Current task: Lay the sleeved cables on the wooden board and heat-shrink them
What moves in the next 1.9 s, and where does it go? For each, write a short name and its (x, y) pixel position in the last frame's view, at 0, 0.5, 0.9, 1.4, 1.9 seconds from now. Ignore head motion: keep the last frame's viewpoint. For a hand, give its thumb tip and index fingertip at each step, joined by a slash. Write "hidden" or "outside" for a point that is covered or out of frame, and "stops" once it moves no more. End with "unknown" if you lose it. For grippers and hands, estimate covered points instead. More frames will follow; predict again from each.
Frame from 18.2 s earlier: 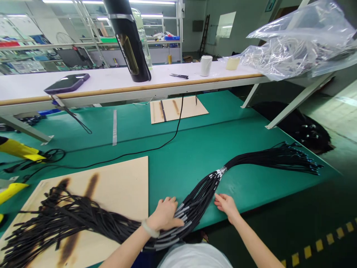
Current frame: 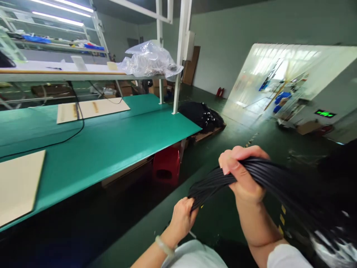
left hand: (195, 206)/(196, 211) (187, 211)/(187, 219) (201, 201)/(196, 208) (189, 210)/(186, 221) (179, 212)/(174, 224)

